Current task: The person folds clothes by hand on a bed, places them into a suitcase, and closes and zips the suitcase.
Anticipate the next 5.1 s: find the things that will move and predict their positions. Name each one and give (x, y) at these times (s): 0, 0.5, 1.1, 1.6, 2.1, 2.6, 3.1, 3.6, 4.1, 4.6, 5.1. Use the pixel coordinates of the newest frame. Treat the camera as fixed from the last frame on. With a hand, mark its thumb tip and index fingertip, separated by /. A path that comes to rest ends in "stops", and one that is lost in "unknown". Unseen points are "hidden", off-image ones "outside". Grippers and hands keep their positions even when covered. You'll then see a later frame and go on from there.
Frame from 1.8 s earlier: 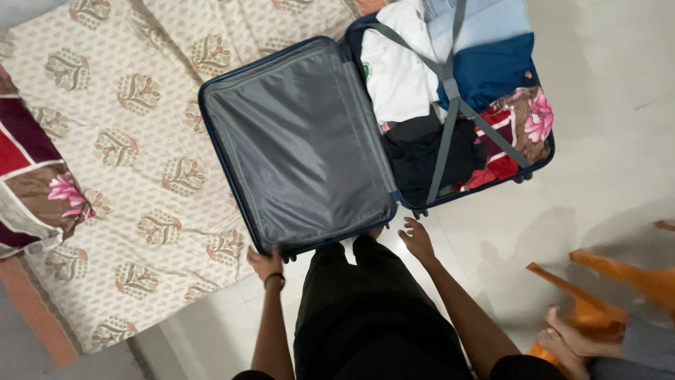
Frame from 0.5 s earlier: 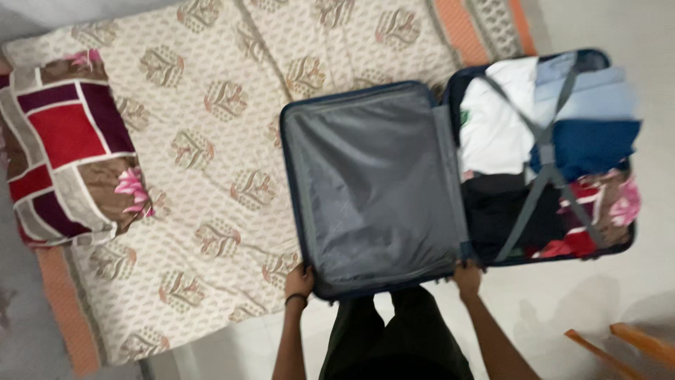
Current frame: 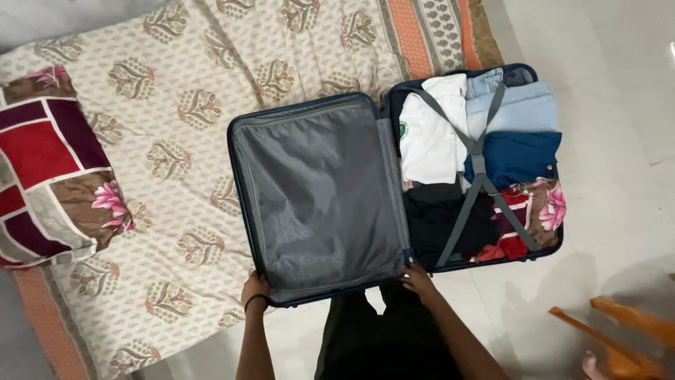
blue hard-shell suitcase: (395, 185) (408, 186) (407, 187) (405, 186) (410, 189) (415, 184) (421, 175) (401, 172) (408, 170) (418, 187) (390, 195)
dark blue garment: (519, 157) (519, 157) (519, 157) (519, 157) (519, 157) (519, 157) (519, 157) (519, 157) (519, 157) (435, 161) (442, 173)
left hand: (266, 271)/(261, 272) (334, 246)/(299, 241) (411, 250)/(386, 231) (442, 253)/(417, 228) (442, 251)/(417, 227) (441, 246)/(415, 226) (607, 185)/(563, 155) (520, 178)/(497, 151) (519, 179)/(499, 157) (444, 165)/(413, 140) (507, 186)/(504, 175)
right hand: (400, 263)/(399, 261) (474, 252)/(472, 255) (568, 238)/(568, 234) (569, 243)/(567, 242) (589, 248)/(591, 240) (610, 246)/(614, 245) (600, 258)/(618, 243) (515, 268)/(530, 251) (515, 264)/(532, 244) (601, 262)/(610, 247) (583, 259)/(584, 245)

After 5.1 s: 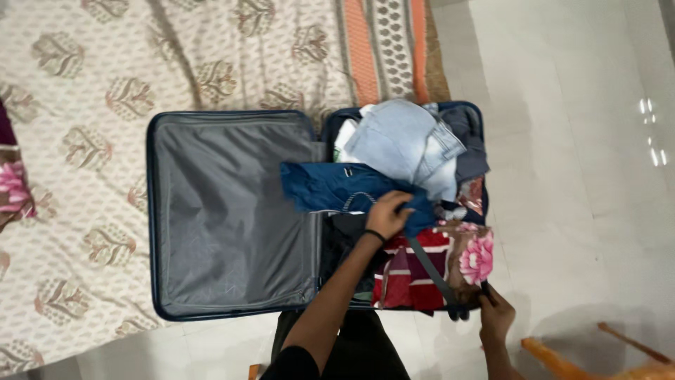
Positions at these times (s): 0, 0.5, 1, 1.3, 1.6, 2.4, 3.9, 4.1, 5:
blue hard-shell suitcase: (320, 211) (321, 216) (322, 217) (323, 218) (347, 218) (310, 203) (369, 235) (378, 233) (366, 198)
dark blue garment: (356, 192) (384, 209) (394, 213) (399, 218) (399, 206) (399, 206) (399, 206) (399, 206) hidden
light blue jeans: (406, 146) (414, 151) (424, 154) (415, 152) (415, 152) (415, 152) (415, 152) (415, 152) hidden
left hand: (410, 210)/(408, 199) (402, 182)/(376, 154) (438, 220)/(438, 196) (396, 231)/(394, 214) (315, 275)/(306, 260) (154, 237)/(157, 240) (351, 264)/(348, 268) (386, 281)/(378, 262) (398, 259)/(386, 229)
right hand: (480, 291)/(484, 278) (486, 286)/(489, 274) (491, 282)/(490, 269) (479, 273)/(486, 265) (454, 261)/(475, 244) (373, 267)/(382, 250) (341, 312)/(334, 298) (392, 293)/(380, 280) (440, 242)/(422, 255)

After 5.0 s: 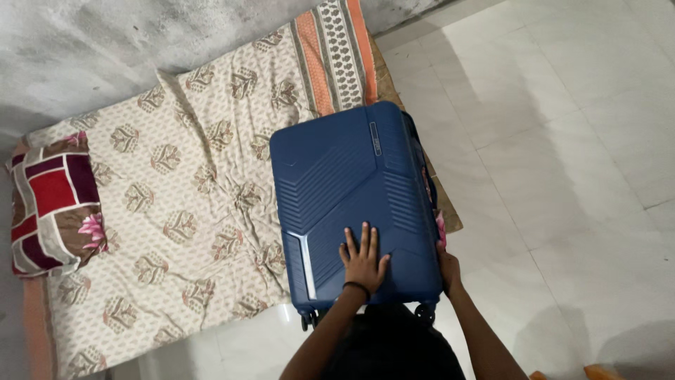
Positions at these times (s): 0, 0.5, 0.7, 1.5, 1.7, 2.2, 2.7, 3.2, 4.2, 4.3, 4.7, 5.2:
blue hard-shell suitcase: (356, 206) (352, 205) (357, 214) (359, 222) (367, 224) (343, 223) (341, 209) (337, 209) (368, 219) (368, 219) (368, 219) (384, 233)
left hand: (387, 256)/(372, 229) (319, 245)/(301, 233) (286, 245)/(283, 250) (304, 259)/(302, 262) (309, 271)/(303, 269) (311, 335)/(307, 327) (314, 310)/(302, 300) (301, 298)/(299, 287) (373, 310)/(375, 314) (390, 314)/(392, 313) (397, 341)/(399, 334) (394, 327)/(394, 328)
right hand: (437, 240)/(426, 258) (434, 245)/(435, 251) (439, 242)/(438, 243) (449, 255)/(443, 252) (450, 256)/(444, 252) (430, 276)/(422, 277) (422, 282)/(416, 278) (419, 281)/(418, 276) (417, 317)/(414, 312) (405, 316)/(400, 316) (402, 321)/(399, 324) (445, 329)/(444, 330)

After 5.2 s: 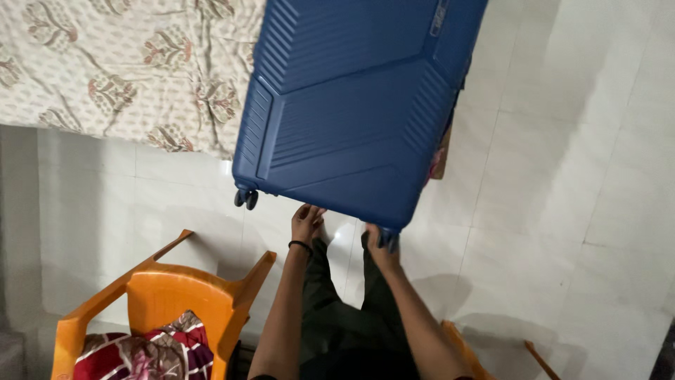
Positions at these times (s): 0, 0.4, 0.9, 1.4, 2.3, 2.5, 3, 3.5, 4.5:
blue hard-shell suitcase: (353, 97) (356, 95) (359, 73) (354, 78) (363, 81) (364, 70) (371, 81) (374, 80) (401, 72)
left hand: (318, 207)/(318, 207) (312, 204)/(317, 204) (412, 204)/(414, 175) (412, 194)/(416, 174) (438, 201)/(436, 190) (448, 185)/(437, 182) (447, 99)/(450, 81) (442, 100)/(439, 80) (436, 11)/outside
right hand: (370, 226)/(369, 227) (422, 219)/(418, 220) (423, 214)/(417, 212) (430, 210)/(427, 211) (468, 104)/(463, 98) (469, 96)/(463, 93) (472, 103)/(468, 102) (463, 104)/(459, 103) (468, 25)/(462, 19)

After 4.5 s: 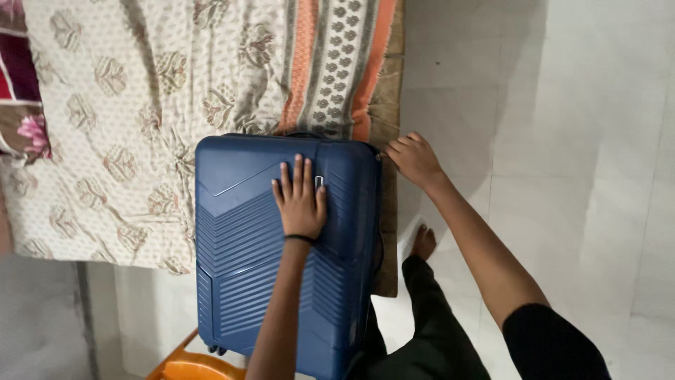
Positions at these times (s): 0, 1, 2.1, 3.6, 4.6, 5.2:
blue hard-shell suitcase: (287, 251) (276, 235) (286, 254) (303, 227) stops
left hand: (323, 186)/(307, 158) (345, 147)/(335, 139) (347, 166)/(340, 166) (281, 270)/(316, 252) (272, 276)/(315, 259) (274, 262)/(307, 257)
right hand: (396, 157)/(389, 152) (357, 139)/(359, 133) (225, 140)/(227, 142) (288, 213)/(326, 214) (282, 215)/(325, 214) (291, 202)/(321, 209)

